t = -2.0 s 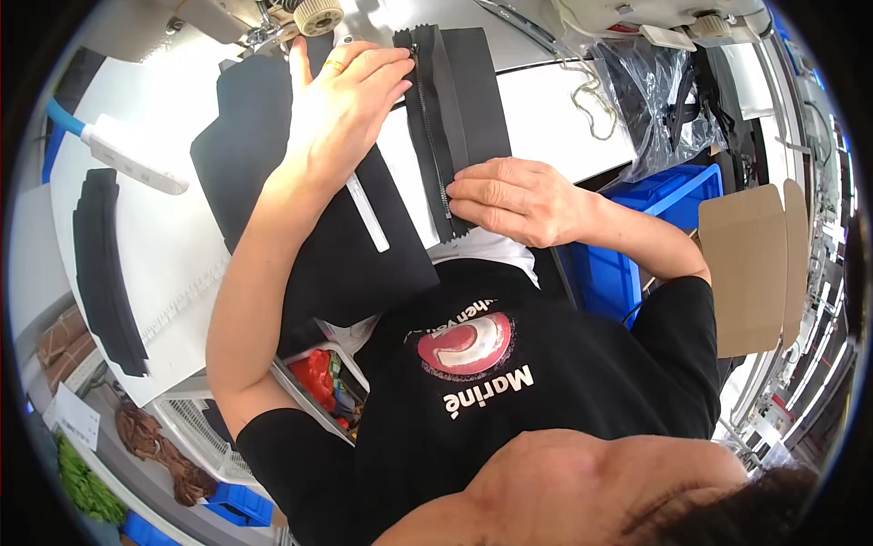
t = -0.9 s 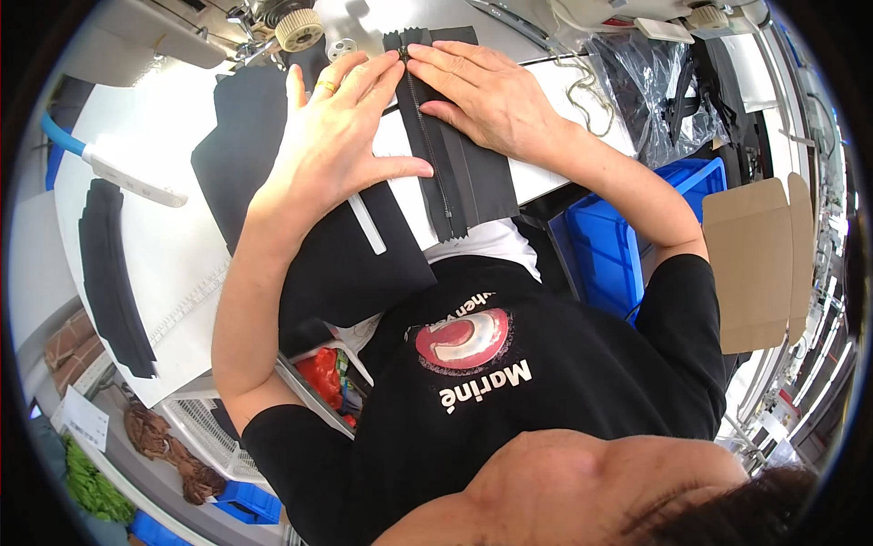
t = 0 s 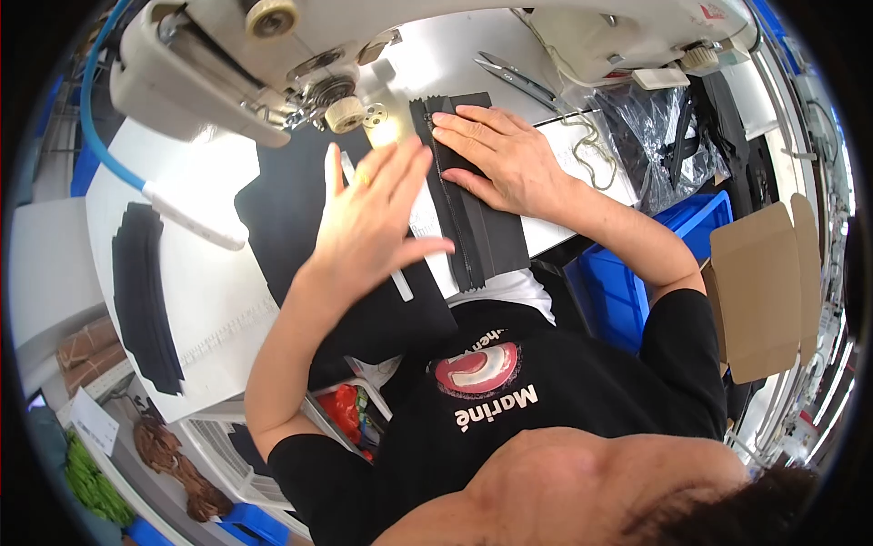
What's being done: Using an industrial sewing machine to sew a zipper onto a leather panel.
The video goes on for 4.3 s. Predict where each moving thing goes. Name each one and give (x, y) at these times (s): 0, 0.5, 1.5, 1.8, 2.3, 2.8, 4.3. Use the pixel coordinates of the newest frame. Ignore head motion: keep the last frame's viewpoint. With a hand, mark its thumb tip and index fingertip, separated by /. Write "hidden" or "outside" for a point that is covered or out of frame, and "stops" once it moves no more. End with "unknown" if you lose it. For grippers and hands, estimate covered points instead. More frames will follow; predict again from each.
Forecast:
black leather panel with slot: (307, 239) (324, 251) (347, 243) (347, 244) (344, 245) (364, 249) (366, 248)
black zipper with lining strip: (464, 198) (444, 227) (400, 219) (399, 219) (399, 216) (396, 218) (392, 224)
left hand: (443, 247)/(421, 159) (343, 373)/(351, 325) (396, 348)/(409, 313) (396, 346)/(411, 313) (412, 349)/(410, 315) (355, 208)/(342, 178) (366, 206)/(350, 173)
right hand: (452, 172)/(438, 129) (428, 200)/(417, 159) (404, 190)/(385, 167) (401, 191)/(387, 169) (402, 193)/(390, 170) (396, 196)/(378, 169) (383, 191)/(365, 150)

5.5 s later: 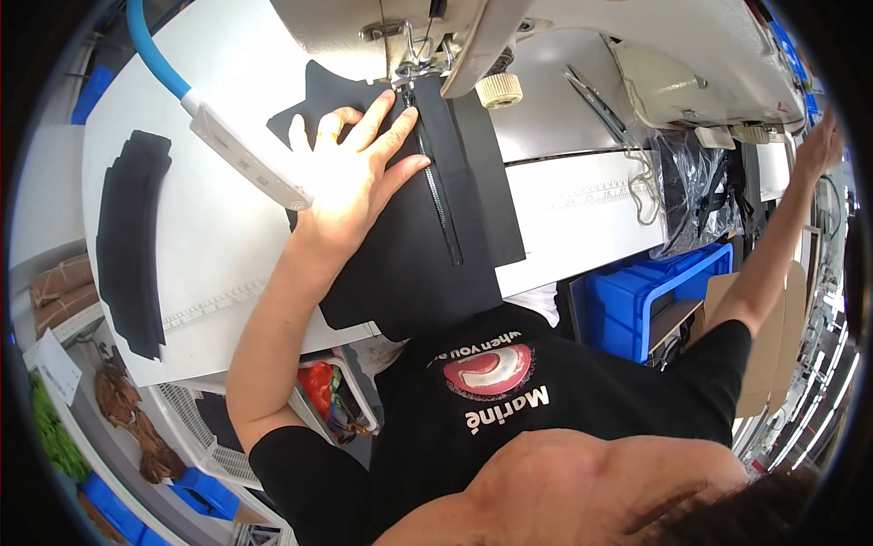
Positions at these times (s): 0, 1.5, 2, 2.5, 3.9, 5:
black zipper with lining strip: (439, 184) (438, 184) (439, 182) (440, 183) (439, 175) (437, 166)
right hand: (790, 111)/(807, 104) (818, 122)/(812, 110) (430, 102)/(418, 86) (455, 122)/(425, 109) (447, 113)/(426, 99) (474, 119)/(433, 97)

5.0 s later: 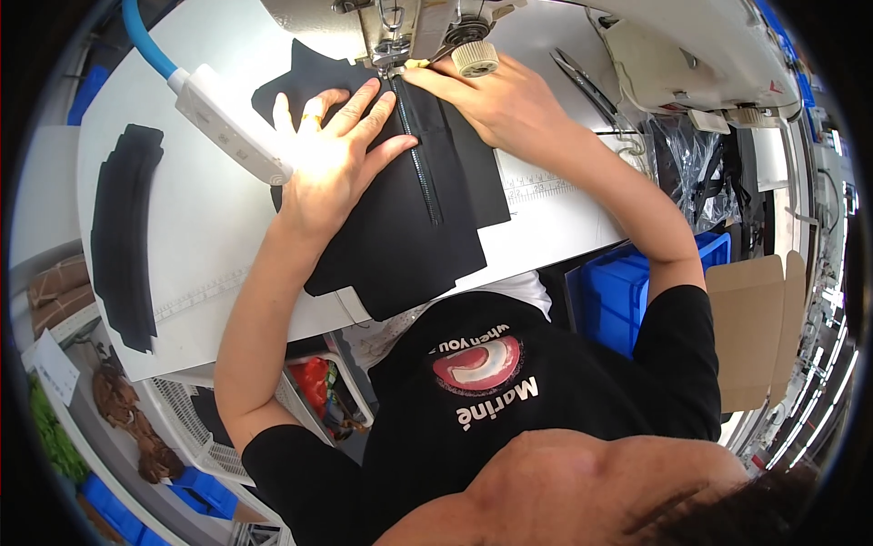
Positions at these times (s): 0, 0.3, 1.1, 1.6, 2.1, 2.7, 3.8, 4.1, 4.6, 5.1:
black leather panel with slot: (382, 191) (368, 173) (398, 168) (402, 160) (382, 158) (364, 175) (365, 173) (366, 172) (369, 174) (380, 185)
black zipper with lining strip: (423, 150) (422, 148) (456, 209) (453, 170) (420, 135) (419, 146) stops
left hand: (408, 154)/(388, 93) (454, 307)/(431, 229) (352, 183)/(389, 140) (348, 177)/(399, 127) (365, 238)/(402, 189) (402, 269)/(426, 231) (412, 266)/(424, 236) (413, 268)/(428, 230) (461, 296)/(426, 237) (384, 146)/(375, 128)
right hand: (460, 102)/(417, 81) (490, 237)/(466, 222) (465, 195)/(452, 184) (453, 228)/(450, 224) (461, 247)/(449, 235) (451, 291)/(449, 267) (450, 290)/(452, 268) (453, 288)/(450, 266) (467, 232)/(439, 215) (474, 238)/(437, 217)

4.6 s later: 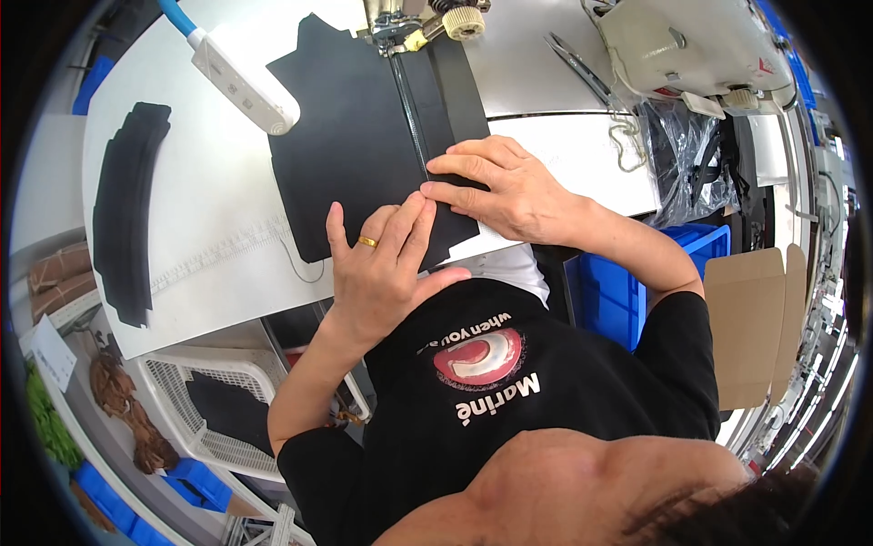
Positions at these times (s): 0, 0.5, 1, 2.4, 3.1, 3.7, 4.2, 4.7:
black leather panel with slot: (368, 147) (379, 158) (377, 154) (369, 95) (345, 54) (337, 58) stops
black zipper with lining strip: (417, 120) (416, 118) (415, 114) (403, 71) hidden hidden hidden hidden
left hand: (457, 271)/(423, 210) (384, 121)/(375, 104) (380, 124)/(380, 100) (379, 115)/(378, 83) (392, 109)/(383, 74) (391, 116)/(392, 81) (391, 110)/(386, 73) (388, 110)/(387, 74)
right hand: (463, 206)/(436, 186) (471, 212)/(433, 189) (460, 210)/(432, 189) (434, 134)/(409, 105) (428, 93)/(424, 70) (429, 102)/(418, 74) (441, 100)/(423, 68) unknown

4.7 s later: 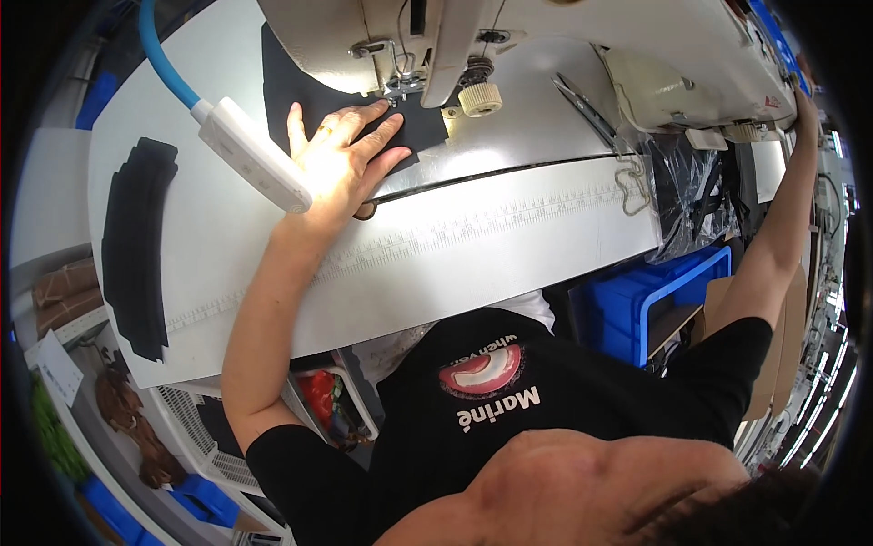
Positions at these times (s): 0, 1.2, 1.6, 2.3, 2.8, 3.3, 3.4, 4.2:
black leather panel with slot: (341, 96) (337, 95) (339, 97) (501, 97) (503, 97) (503, 96) (501, 95) (490, 114)
black zipper with lining strip: hidden hidden hidden (469, 131) (474, 128) (477, 129) (477, 128) (488, 177)
sewing machine handwheel: hidden (794, 84) (793, 82) (792, 84) (794, 123) hidden hidden hidden
left hand: (397, 156)/(395, 118) (399, 153)/(393, 116) (400, 151)/(393, 114) (344, 143)/(361, 114) (365, 142)/(380, 120) (365, 142)/(381, 124) (356, 136)/(375, 111) (410, 148)/(385, 173)

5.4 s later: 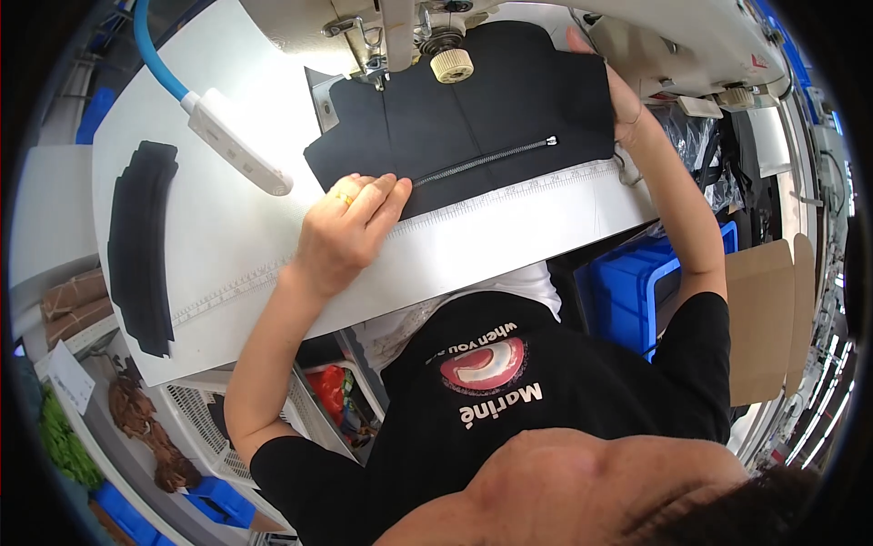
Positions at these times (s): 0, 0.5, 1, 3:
black leather panel with slot: (464, 123) (477, 57) (474, 59) (462, 71)
black zipper with lining strip: (477, 161) (481, 74) (476, 72) (465, 71)
sewing machine handwheel: hidden hidden (793, 67) (795, 90)
left hand: (379, 202)/(401, 185) (357, 129)/(375, 98) stops
right hand: (548, 66)/(531, 75) (503, 25)/(511, 10) unknown

